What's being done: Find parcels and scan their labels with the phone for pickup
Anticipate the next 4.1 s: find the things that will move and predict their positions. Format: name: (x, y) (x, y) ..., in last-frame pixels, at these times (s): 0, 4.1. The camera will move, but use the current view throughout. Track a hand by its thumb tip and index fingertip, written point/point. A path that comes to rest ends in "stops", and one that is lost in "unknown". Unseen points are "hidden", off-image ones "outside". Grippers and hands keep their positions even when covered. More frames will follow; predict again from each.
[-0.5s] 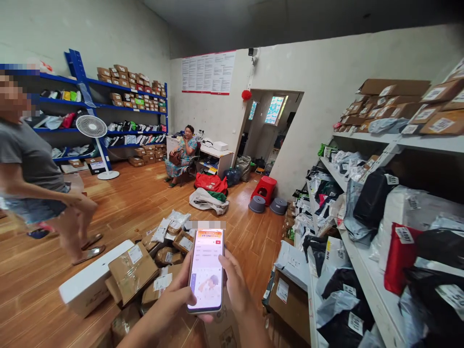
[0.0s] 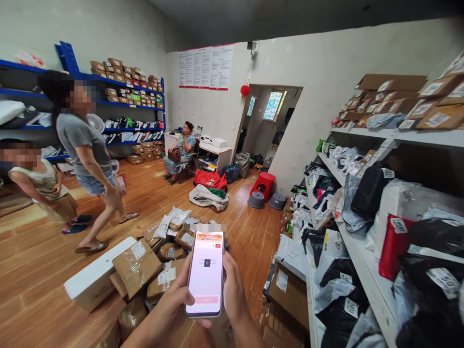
smartphone: (206, 273) outside
left hand: (190, 301)/(189, 248) (291, 270)/(291, 287)
right hand: (226, 254)/(218, 250) outside

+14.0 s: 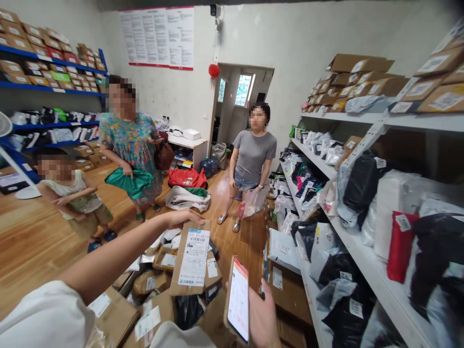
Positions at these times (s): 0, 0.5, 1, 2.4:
smartphone: (239, 299) (247, 308) (249, 305) (206, 272)
right hand: (262, 275)/(234, 275) (268, 296)/(243, 286) (262, 289)/(243, 283) (220, 253)/(215, 248)

